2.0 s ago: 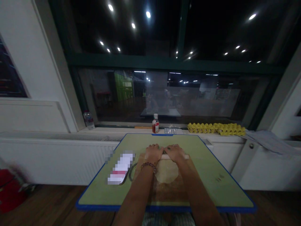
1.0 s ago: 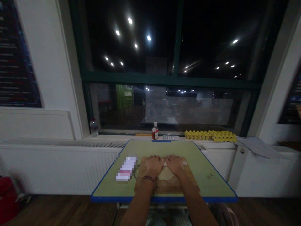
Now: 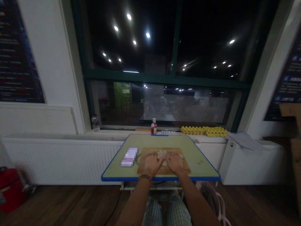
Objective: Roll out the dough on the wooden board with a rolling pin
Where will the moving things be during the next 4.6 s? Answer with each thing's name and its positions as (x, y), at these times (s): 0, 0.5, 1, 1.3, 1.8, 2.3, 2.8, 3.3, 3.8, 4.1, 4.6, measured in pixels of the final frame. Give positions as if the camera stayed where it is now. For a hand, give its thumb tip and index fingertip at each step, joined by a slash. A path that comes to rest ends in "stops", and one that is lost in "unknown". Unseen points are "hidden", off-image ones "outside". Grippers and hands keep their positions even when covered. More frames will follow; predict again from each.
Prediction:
left hand: (162, 156)/(157, 158) (162, 156)/(158, 156) (162, 154)/(157, 154) (161, 153)/(157, 153) (160, 151)/(157, 153) (160, 150)/(158, 152) (160, 149)/(158, 151) (160, 149)/(158, 151) (159, 147)/(157, 148) stops
right hand: (167, 156)/(167, 153) (167, 155)/(168, 152) (167, 153)/(168, 152) (167, 153)/(167, 151) (166, 151)/(167, 152) (165, 151)/(166, 152) (165, 151)/(165, 152) (164, 149)/(165, 151) (163, 148)/(164, 149) stops

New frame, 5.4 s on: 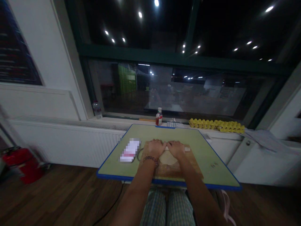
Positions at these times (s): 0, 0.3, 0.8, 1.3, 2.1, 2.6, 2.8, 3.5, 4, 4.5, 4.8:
wooden rolling pin: (168, 149) (169, 150) (169, 153) (170, 156) (170, 157) (169, 155) (170, 154) (168, 157) (168, 158) (168, 156) (168, 155)
left hand: (164, 143)/(161, 146) (164, 145)/(161, 147) (164, 151)/(162, 152) (166, 155)/(165, 150) (163, 151)/(161, 144) (162, 150)/(160, 146) (163, 150)/(160, 144) (162, 150)/(161, 143) (162, 151)/(161, 146) (163, 148)/(161, 146) (163, 146)/(161, 146)
right hand: (168, 144)/(169, 145) (169, 146)/(169, 145) (173, 150)/(175, 146) (175, 148)/(175, 144) (187, 147)/(185, 146) (179, 145)/(179, 141) (176, 144)/(177, 140) (175, 152)/(174, 146) (173, 152)/(174, 148) unknown

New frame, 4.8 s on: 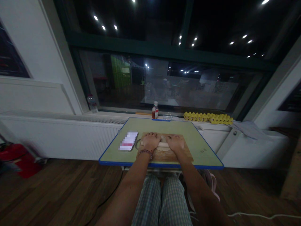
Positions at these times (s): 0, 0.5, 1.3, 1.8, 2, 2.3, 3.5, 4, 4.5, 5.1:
right hand: (167, 137)/(169, 138) (168, 136)/(169, 136) (167, 133)/(168, 136) (168, 132)/(168, 134) (168, 131)/(168, 134) (168, 130)/(168, 133) (166, 133)/(168, 134) (167, 138)/(166, 138) (167, 139)/(168, 139) unknown

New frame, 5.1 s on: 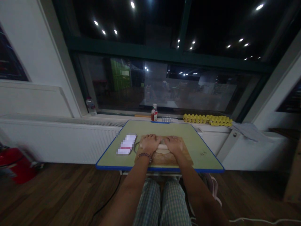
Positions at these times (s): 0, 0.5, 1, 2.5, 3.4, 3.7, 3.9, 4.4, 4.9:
wooden rolling pin: (162, 146) (162, 144) (161, 145) (172, 134) (172, 133) (175, 133) (175, 132) (170, 135) (162, 141)
flat piece of dough: (162, 149) (162, 149) (162, 149) (163, 145) (165, 144) (162, 139) (161, 146) stops
left hand: (160, 139)/(157, 140) (159, 134)/(156, 135) (157, 134)/(159, 135) (164, 152)/(167, 147) (164, 146)/(164, 147) (156, 132)/(157, 137) (157, 140)/(159, 142) (164, 153)/(162, 144) (157, 136)/(157, 133)

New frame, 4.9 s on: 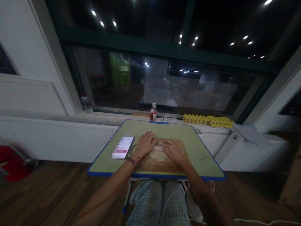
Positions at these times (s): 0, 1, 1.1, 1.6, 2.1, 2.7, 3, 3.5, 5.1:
wooden rolling pin: (160, 144) (161, 158) (161, 158) (160, 157) (161, 157) (158, 156) (158, 161) (158, 159) (161, 147)
left hand: (156, 139)/(155, 135) (152, 155)/(153, 148) (153, 154)/(154, 147) (153, 150)/(155, 144) (151, 144)/(151, 137) (149, 146)/(149, 139) (149, 150)/(151, 143) (150, 148)/(152, 140) (155, 142)/(155, 140)
right hand: (163, 147)/(160, 144) (172, 157)/(169, 150) (171, 157)/(169, 149) (170, 154)/(170, 147) (180, 146)/(177, 143) (172, 149)/(171, 142) (173, 156)/(171, 149) (171, 152)/(170, 146) (167, 140)/(165, 137)

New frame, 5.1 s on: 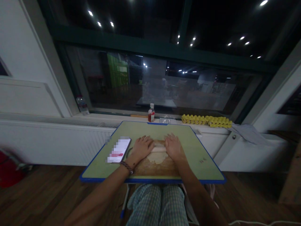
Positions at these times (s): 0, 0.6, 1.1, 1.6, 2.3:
wooden rolling pin: (159, 149) (153, 149) (154, 145) (162, 142) (158, 154)
left hand: (154, 144)/(153, 141) (144, 151)/(145, 148) (138, 143)/(137, 143) (147, 140)/(152, 132) (149, 155)/(148, 156)
right hand: (165, 142)/(163, 138) (159, 152)/(161, 148) (169, 149)/(170, 146) (165, 148)/(165, 145) (168, 157)/(168, 148)

